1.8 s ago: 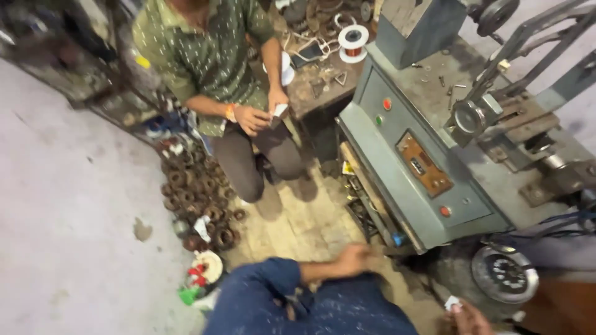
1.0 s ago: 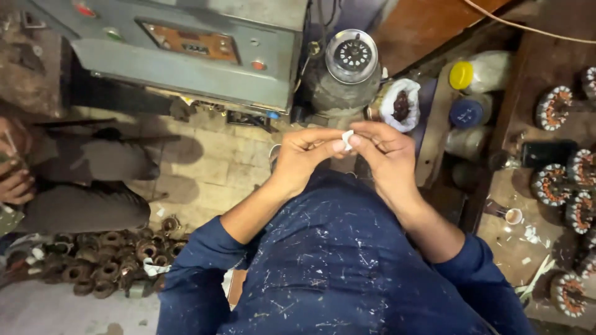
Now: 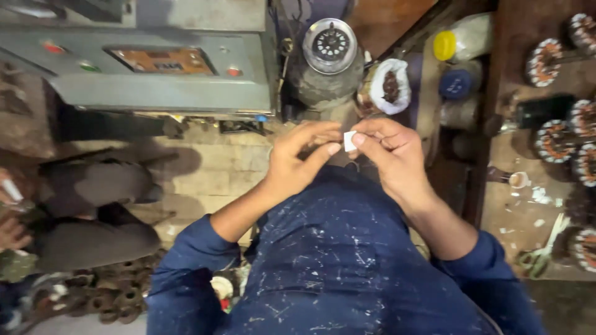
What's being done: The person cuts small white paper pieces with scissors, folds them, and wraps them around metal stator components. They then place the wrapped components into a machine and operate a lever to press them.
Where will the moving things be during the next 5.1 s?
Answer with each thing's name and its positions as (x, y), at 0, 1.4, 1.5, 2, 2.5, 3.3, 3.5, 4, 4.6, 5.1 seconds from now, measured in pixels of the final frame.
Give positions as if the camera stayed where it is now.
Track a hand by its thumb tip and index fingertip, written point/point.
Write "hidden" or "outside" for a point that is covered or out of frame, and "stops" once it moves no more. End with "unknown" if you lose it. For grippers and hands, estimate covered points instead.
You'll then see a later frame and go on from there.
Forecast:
small white paper piece: (350, 140) (340, 145) (339, 146) (333, 149) (325, 148) (396, 183) (487, 207) (523, 213) (507, 166) (406, 156)
metal fixture with round base: hidden hidden hidden hidden hidden hidden (544, 111) (540, 119) (542, 138) (420, 174)
left hand: (333, 144)/(336, 124) (333, 150)/(339, 139) (331, 150)/(335, 138) (326, 154)/(333, 145) (318, 154)/(322, 145) (390, 185)/(393, 179) (446, 171)/(445, 156) (523, 132)/(500, 119) (491, 148)/(489, 122) (391, 187)/(379, 167)
right hand: (358, 138)/(355, 130) (349, 147)/(345, 137) (346, 148)/(341, 138) (341, 150)/(338, 141) (334, 151)/(332, 134) (405, 191)/(404, 187) (493, 211)/(494, 207) (531, 219)/(531, 217) (514, 176)/(510, 170) (416, 168)/(423, 154)

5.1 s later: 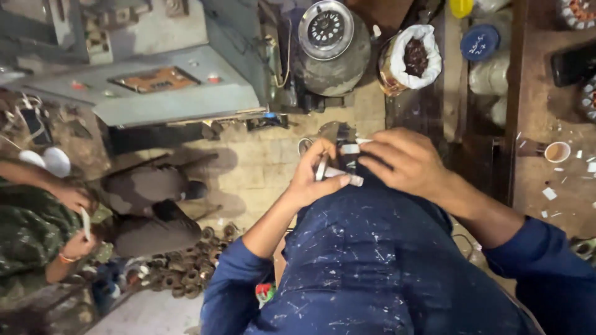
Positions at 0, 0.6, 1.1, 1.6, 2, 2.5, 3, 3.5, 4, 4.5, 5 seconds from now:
small white paper piece: (351, 148) (303, 152) (306, 162) (308, 166) (315, 150) (352, 109) (327, 156) (299, 180) (293, 178) (297, 170) (294, 174)
metal fixture with round base: (335, 169) (248, 180) (261, 184) (270, 185) (271, 185) (265, 182) (254, 187) (242, 185) (231, 186) (240, 178) (225, 180)
left hand: (348, 179)/(335, 160) (288, 191)/(283, 172) (299, 195)/(300, 179) (304, 192)/(304, 186) (303, 191)/(303, 187) (289, 193)/(295, 182) (301, 204)/(289, 165) (295, 194)/(273, 158) (290, 187)/(267, 152) (292, 177)/(266, 144) (290, 182)/(248, 142)
right hand: (365, 159)/(367, 145) (310, 160)/(308, 153) (310, 170)/(310, 163) (315, 166)/(316, 160) (325, 146)/(325, 145) (364, 112)/(359, 111) (335, 157)/(330, 145) (306, 180)/(303, 172) (300, 180)/(298, 171) (310, 159)/(306, 146) (306, 178)/(300, 157)

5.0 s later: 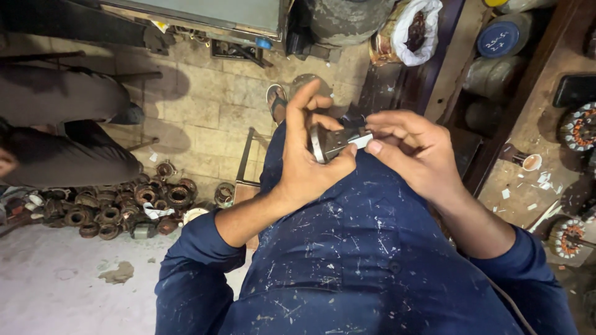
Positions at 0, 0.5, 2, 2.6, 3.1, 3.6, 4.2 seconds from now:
small white paper piece: (361, 141) (362, 144) (396, 134) (415, 142) (465, 154) (471, 145) (426, 108)
metal fixture with round base: (332, 141) (332, 145) (364, 139) (406, 159) (448, 172) (449, 165) (403, 125)
green-handled scissors: (540, 221) (540, 221) (540, 221) (540, 221) (542, 231) (500, 187) (423, 141)
left hand: (351, 150)/(315, 84) (354, 153)/(312, 88) (384, 155)/(387, 115) (412, 147)/(414, 142) (462, 160)/(462, 158) (469, 151)/(470, 148) (434, 118)/(438, 111)
right hand: (373, 148)/(370, 121) (370, 150)/(370, 134) (411, 136)/(405, 129) (552, 209)/(570, 203) (513, 231)/(548, 238) (476, 207)/(494, 195) (400, 206)/(432, 126)

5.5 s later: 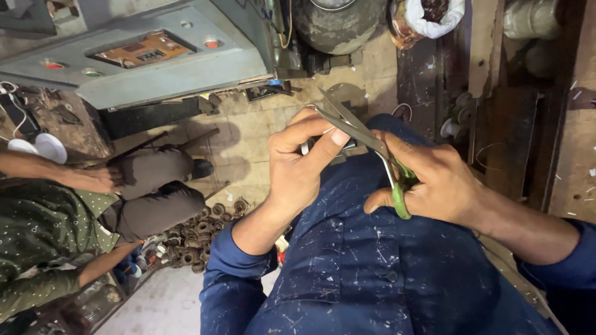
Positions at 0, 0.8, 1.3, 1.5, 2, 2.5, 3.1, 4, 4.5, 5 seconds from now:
small white paper piece: (332, 131) (340, 124) (388, 128) (387, 133) (359, 150) (349, 155) (344, 158) (353, 150) (349, 127) (345, 99)
metal fixture with round base: (324, 147) (338, 153) (376, 157) (373, 161) (336, 156) (327, 154) (321, 158) (326, 146) (322, 148) (312, 113)
green-handled scissors: (377, 147) outside outside stops
left hand: (346, 136)/(348, 126) (334, 131)/(338, 124) (378, 137)/(383, 132) (380, 137)/(386, 134) (348, 142)/(345, 119) (348, 162)/(315, 113) (340, 166)/(301, 115) (343, 157)/(315, 118) (319, 135)/(325, 114) (328, 106)/(316, 80)
right hand: (372, 212)/(379, 129) outside (581, 140)/outside (419, 144)/(419, 126) (373, 147)/(371, 141) (360, 153)/(357, 143) (353, 151)/(350, 135) (338, 141)/(323, 109) (338, 153)/(326, 125) (353, 155)/(348, 146)

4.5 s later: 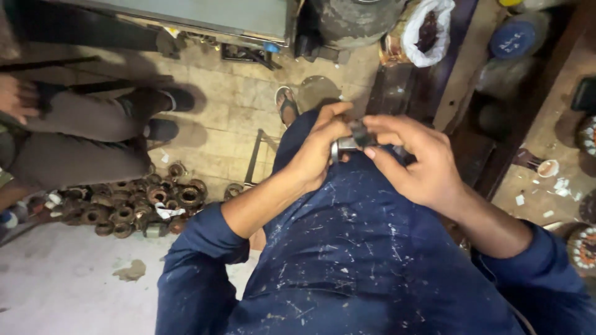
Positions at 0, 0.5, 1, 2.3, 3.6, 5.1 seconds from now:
small white paper piece: (381, 129) (393, 100) (399, 92) (358, 137) (346, 120) hidden
metal fixture with round base: (349, 142) (352, 103) (357, 98) (342, 160) (347, 150) (408, 146)
left hand: (347, 128)/(351, 107) (377, 101)/(364, 69) (385, 99)/(363, 45) (340, 141)/(348, 143) (347, 133)/(353, 133) (409, 133)/(419, 138)
right hand: (373, 153)/(372, 121) (407, 162)/(415, 152) (388, 114)/(399, 79) (363, 157)/(357, 144) (383, 162)/(384, 130) (405, 104)/(399, 95)

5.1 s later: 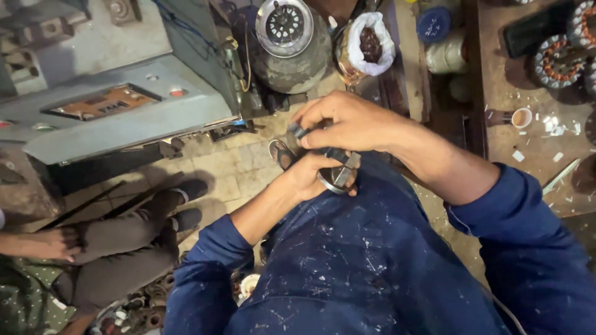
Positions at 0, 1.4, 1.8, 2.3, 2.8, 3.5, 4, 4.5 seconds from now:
small white paper piece: (519, 155) hidden (369, 153) (333, 161) (333, 166) (399, 148) (424, 155) (431, 161)
metal fixture with round base: (338, 169) (330, 165) (348, 166) (329, 175) (327, 181) (347, 170) (377, 183) (398, 191)
left hand: (339, 157)/(354, 156) (325, 159)/(339, 160) (343, 158)/(360, 148) (326, 168)/(342, 156) (325, 173)/(345, 160) (360, 169)/(357, 158) (403, 153)/(407, 146) (422, 164)/(421, 159)
right hand: (307, 143)/(304, 137) (518, 144)/(526, 136) (382, 153)/(377, 145) (340, 158)/(335, 154) (340, 166)/(337, 157) (406, 150)/(402, 140) (430, 158)/(428, 147) (454, 166)/(451, 153)

